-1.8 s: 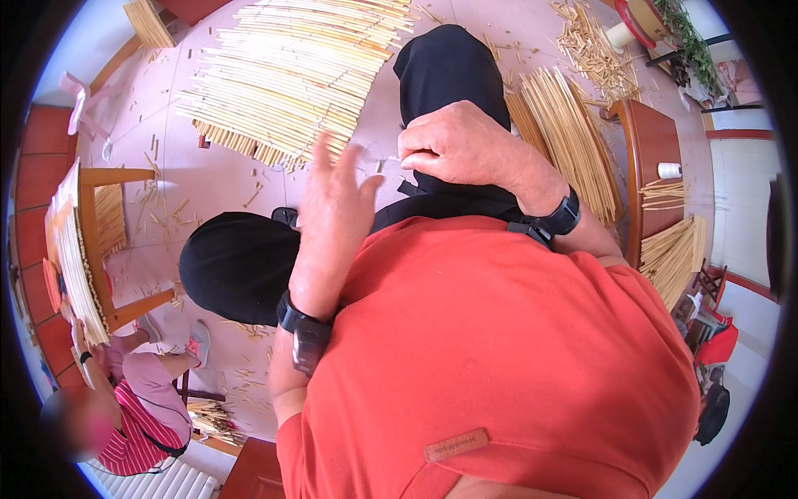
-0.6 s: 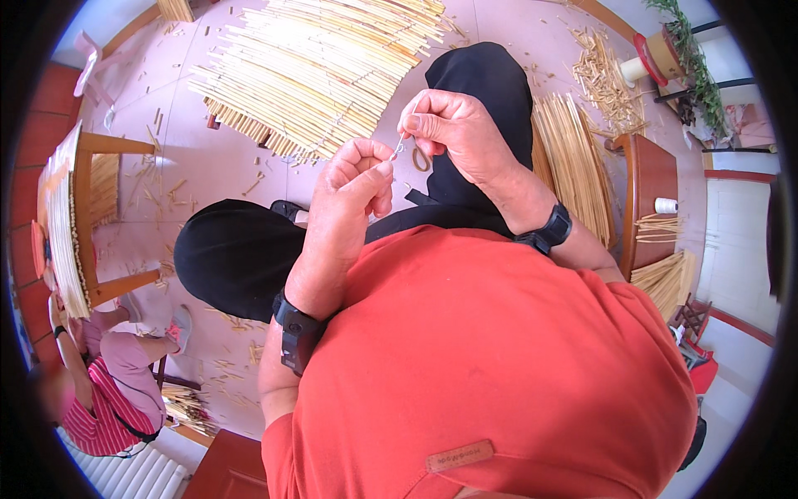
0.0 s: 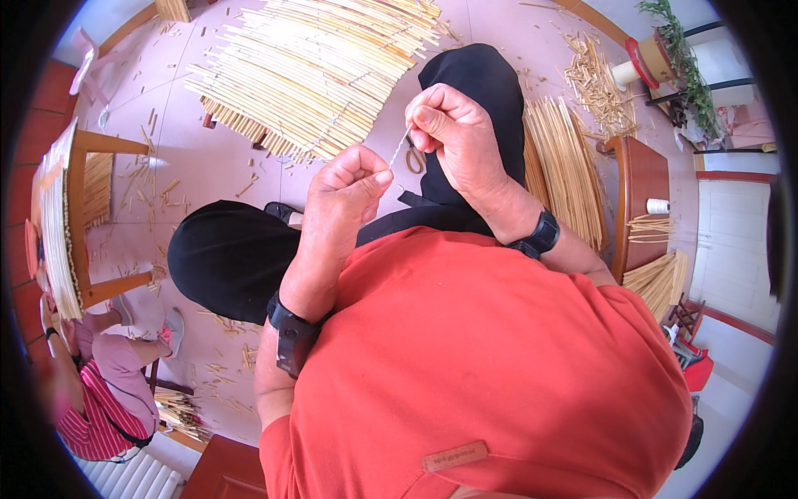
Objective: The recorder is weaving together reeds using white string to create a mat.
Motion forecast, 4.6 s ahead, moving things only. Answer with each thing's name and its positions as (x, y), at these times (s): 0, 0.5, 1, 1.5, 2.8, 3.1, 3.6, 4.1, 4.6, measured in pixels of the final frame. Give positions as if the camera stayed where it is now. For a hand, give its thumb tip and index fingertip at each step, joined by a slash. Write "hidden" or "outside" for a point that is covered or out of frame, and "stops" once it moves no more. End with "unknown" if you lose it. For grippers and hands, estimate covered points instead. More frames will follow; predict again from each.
woven reed mat: (313, 69) (313, 69) (313, 69) (313, 69) (313, 69) (313, 69) (317, 90) (318, 102) (325, 113)
needle threaded with white string: (400, 147) (392, 156) (387, 165) (393, 143) (467, 107) (480, 86) (399, 74) (329, 117) (332, 124)
left hand: (386, 169)/(385, 173) (379, 159)/(384, 159) (378, 161)/(381, 158) (379, 161)/(383, 159) (145, 146)/(153, 147) (178, 49)/(169, 37) (291, 159)/(300, 158) (312, 149)/(310, 143) (314, 153)/(311, 147)
right hand: (415, 106)/(413, 119) (401, 117)/(403, 133) (389, 139)/(396, 154) (414, 104)/(409, 115) (579, 109)/(573, 102) (594, 83)/(587, 80) outside (342, 114)/(343, 115) (347, 118)/(348, 120)

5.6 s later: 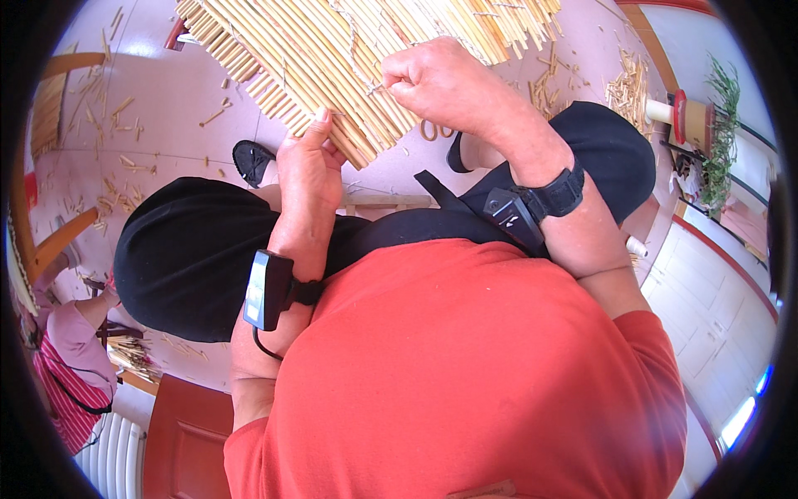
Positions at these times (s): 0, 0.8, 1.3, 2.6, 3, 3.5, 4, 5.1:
woven reed mat: (353, 52) (345, 52) (335, 22) (685, 275) (465, 103) (451, 52) outside outside
needle threaded with white string: (373, 87) (362, 73) (355, 17) hidden hidden hidden hidden hidden
left hand: (322, 109)/(324, 98) (325, 109)/(324, 98) (292, 100)/(277, 71) (474, 245)/(513, 249) (348, 201)/(346, 162) (343, 141)/(375, 100) (362, 113)/(394, 63) (363, 108)/(385, 62)
right hand: (395, 82)/(400, 85) (389, 94)/(385, 87) (374, 73)/(388, 76) (381, 150)/(349, 74) (403, 134)/(382, 91) (422, 123)/(402, 82) (430, 100)/(411, 59) (427, 85)/(406, 54)

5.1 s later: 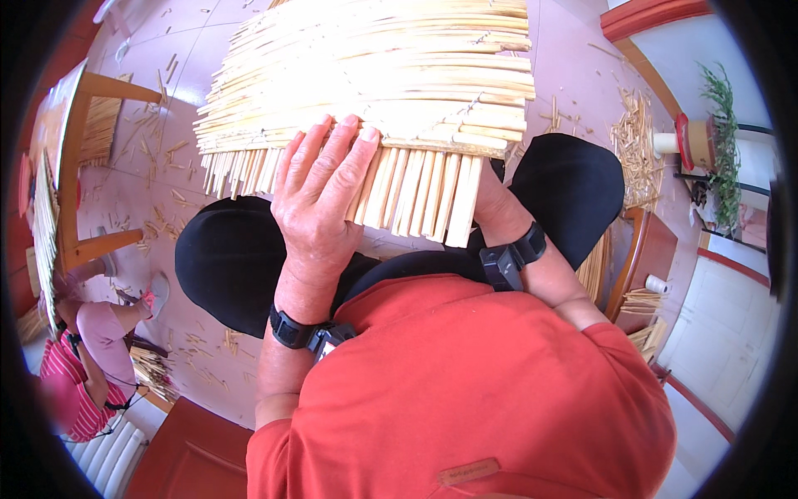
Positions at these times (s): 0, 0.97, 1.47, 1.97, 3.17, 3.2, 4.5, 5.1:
woven reed mat: (372, 97) (363, 105) (362, 106) (360, 91) (182, 9) (176, 9) hidden hidden
needle threaded with white string: hidden hidden hidden hidden (175, 66) (174, 64) outside outside
left hand: (364, 163)/(374, 133) (353, 173)/(363, 145) (348, 175)/(354, 140) (345, 160)/(347, 126) (112, 99)/(117, 93) (108, 102)/(113, 95) unknown

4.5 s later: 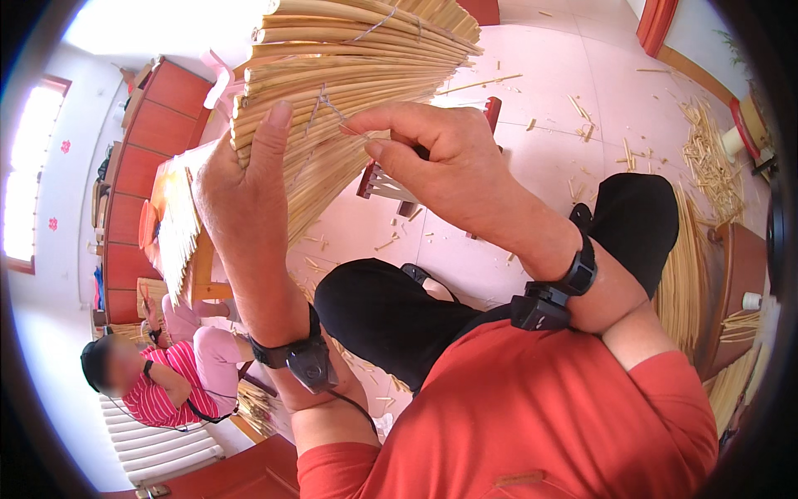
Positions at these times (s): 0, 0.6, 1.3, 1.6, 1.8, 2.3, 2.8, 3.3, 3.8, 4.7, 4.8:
woven reed mat: (339, 85) (345, 90) (348, 89) (356, 90) (359, 89) (365, 93) (365, 93) (367, 95) (367, 94) (451, 186) (471, 213)
needle threaded with white string: (339, 116) (344, 119) (352, 125) (356, 122) (359, 123) (369, 127) (368, 129) (369, 130) (366, 124) hidden hidden
left hand: (277, 104)/(273, 115) (288, 111)/(284, 116) (293, 113)/(285, 121) (302, 115)/(294, 127) (303, 115)/(296, 126) (314, 118)/(301, 131) (313, 121)/(300, 130) (315, 124)/(304, 131) (317, 121)/(305, 126) (430, 241)/(416, 200) (444, 271)/(446, 231)
right hand: (374, 149)/(359, 128) (380, 146)/(363, 128) (391, 152)/(374, 136) (390, 146)/(372, 131) (393, 150)/(376, 136) (401, 154)/(381, 136) (402, 156)/(382, 139) (404, 157)/(383, 140) (404, 155)/(384, 139) (491, 208)/(474, 205) (518, 230)/(505, 227)

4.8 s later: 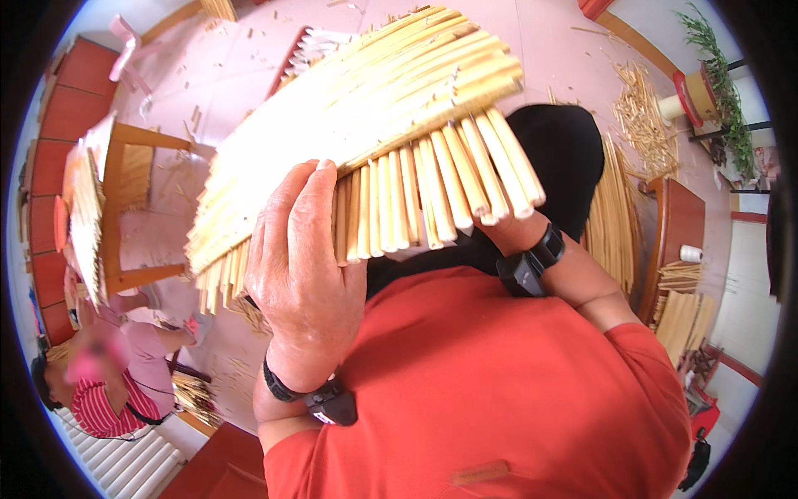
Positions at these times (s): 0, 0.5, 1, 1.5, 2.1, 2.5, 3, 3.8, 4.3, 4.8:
woven reed mat: (362, 143) (365, 172) (376, 171) (373, 166) (375, 173) stops
left hand: (331, 220)/(325, 166) (374, 246)/(383, 201) (380, 236)/(383, 205) (383, 231)/(388, 201) (384, 255)/(391, 208) (384, 260)/(392, 211) (388, 260)/(394, 216) (389, 260)/(392, 215) (389, 260)/(394, 212) (388, 259)/(398, 208)
right hand: (425, 164)/(408, 161) (471, 208)/(455, 211) (477, 212)/(458, 217) (476, 211)/(454, 219) stops

